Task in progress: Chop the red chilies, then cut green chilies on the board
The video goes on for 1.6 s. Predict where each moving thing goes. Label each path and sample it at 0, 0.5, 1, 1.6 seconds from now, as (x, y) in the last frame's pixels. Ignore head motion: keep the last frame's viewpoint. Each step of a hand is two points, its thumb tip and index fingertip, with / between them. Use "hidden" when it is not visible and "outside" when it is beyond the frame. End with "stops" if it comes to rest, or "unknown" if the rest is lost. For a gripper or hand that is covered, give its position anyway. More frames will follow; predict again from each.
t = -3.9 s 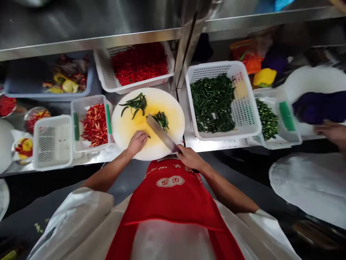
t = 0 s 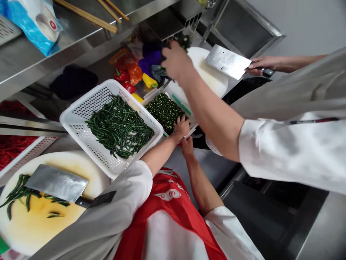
clear tub of chopped green chilies: (168, 113) (182, 117) (189, 121) (194, 126)
left hand: (190, 128)/(192, 124) (186, 132)/(185, 127) (179, 128)/(181, 125) (196, 137)/(201, 131)

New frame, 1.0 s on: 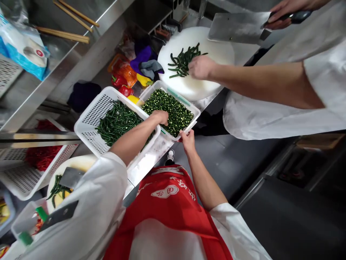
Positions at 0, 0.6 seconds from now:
clear tub of chopped green chilies: (169, 111) (176, 109)
left hand: (168, 125)/(167, 121) (187, 115)/(185, 106)

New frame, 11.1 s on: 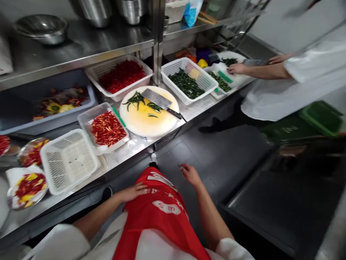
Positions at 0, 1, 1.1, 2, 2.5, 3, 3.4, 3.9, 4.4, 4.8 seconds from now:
steel cleaver: (158, 100) (172, 108) (170, 115) (167, 118) (162, 123) (166, 127) (172, 132) (169, 134) (168, 134) (166, 143)
green chili: hidden (148, 96) (150, 100) (163, 124) (159, 129) (161, 127) (158, 124) (163, 137) (159, 139) (164, 141)
left hand: (151, 189)/(151, 186) (148, 99)/(147, 98) unknown
right hand: (182, 168)/(179, 167) (186, 132)/(182, 129) (184, 136)/(180, 135) (170, 143)/(170, 147) (160, 149)/(159, 155) (162, 151)/(161, 155) (171, 158)/(170, 164) (175, 161)/(174, 166) (175, 159)/(175, 163) (183, 167)/(184, 173)

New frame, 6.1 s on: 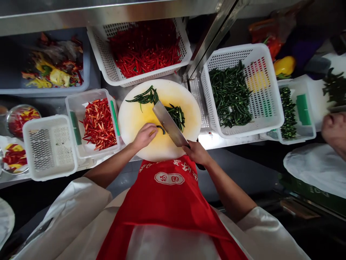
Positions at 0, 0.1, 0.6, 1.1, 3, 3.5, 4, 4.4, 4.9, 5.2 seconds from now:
steel cleaver: (169, 124) (172, 124) (172, 131) (170, 136) hidden hidden hidden (127, 155) (134, 163) (132, 159)
green chili: (161, 128) (158, 128) (154, 132) (154, 132) hidden hidden hidden hidden hidden hidden
green chili: hidden hidden hidden hidden (115, 149) (129, 173) (118, 167) (121, 156) (127, 160) (124, 157)
left hand: (157, 132)/(157, 131) (152, 130)/(152, 129) (144, 124)/(147, 123) (139, 132)/(143, 131) (114, 153)/(119, 147) (124, 180)/(131, 168) (118, 169)/(122, 165) (119, 161)/(121, 157) (123, 161)/(125, 158) (123, 160)/(126, 158)
right hand: (183, 146)/(183, 150) (188, 147)/(189, 151) (194, 151)/(196, 154) (190, 153)/(194, 157) unknown

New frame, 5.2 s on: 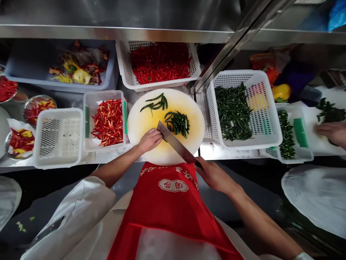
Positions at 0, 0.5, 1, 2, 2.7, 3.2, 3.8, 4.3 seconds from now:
steel cleaver: (175, 142) (169, 131) (177, 143) (183, 132) (186, 140) (188, 148) (183, 160) (192, 148)
green chili: (154, 99) (154, 99) (147, 100) (172, 132) (174, 139) (174, 145) (175, 144) hidden
green chili: hidden hidden hidden (163, 100) (163, 100) (163, 100) (168, 107) (176, 145)
left hand: (161, 139)/(163, 139) (163, 140)/(165, 141) (147, 105)/(150, 102) (168, 126)/(169, 128) (172, 140)/(173, 138) (174, 143)/(175, 143) (168, 110)/(168, 110) (178, 147)/(178, 145)
right hand: (193, 165)/(194, 166) (184, 156)/(184, 155) (195, 167)/(192, 165) (196, 160)/(194, 158) (201, 168)/(198, 166) (206, 173)/(205, 172) (212, 186)/(208, 185) (210, 175)/(206, 174)

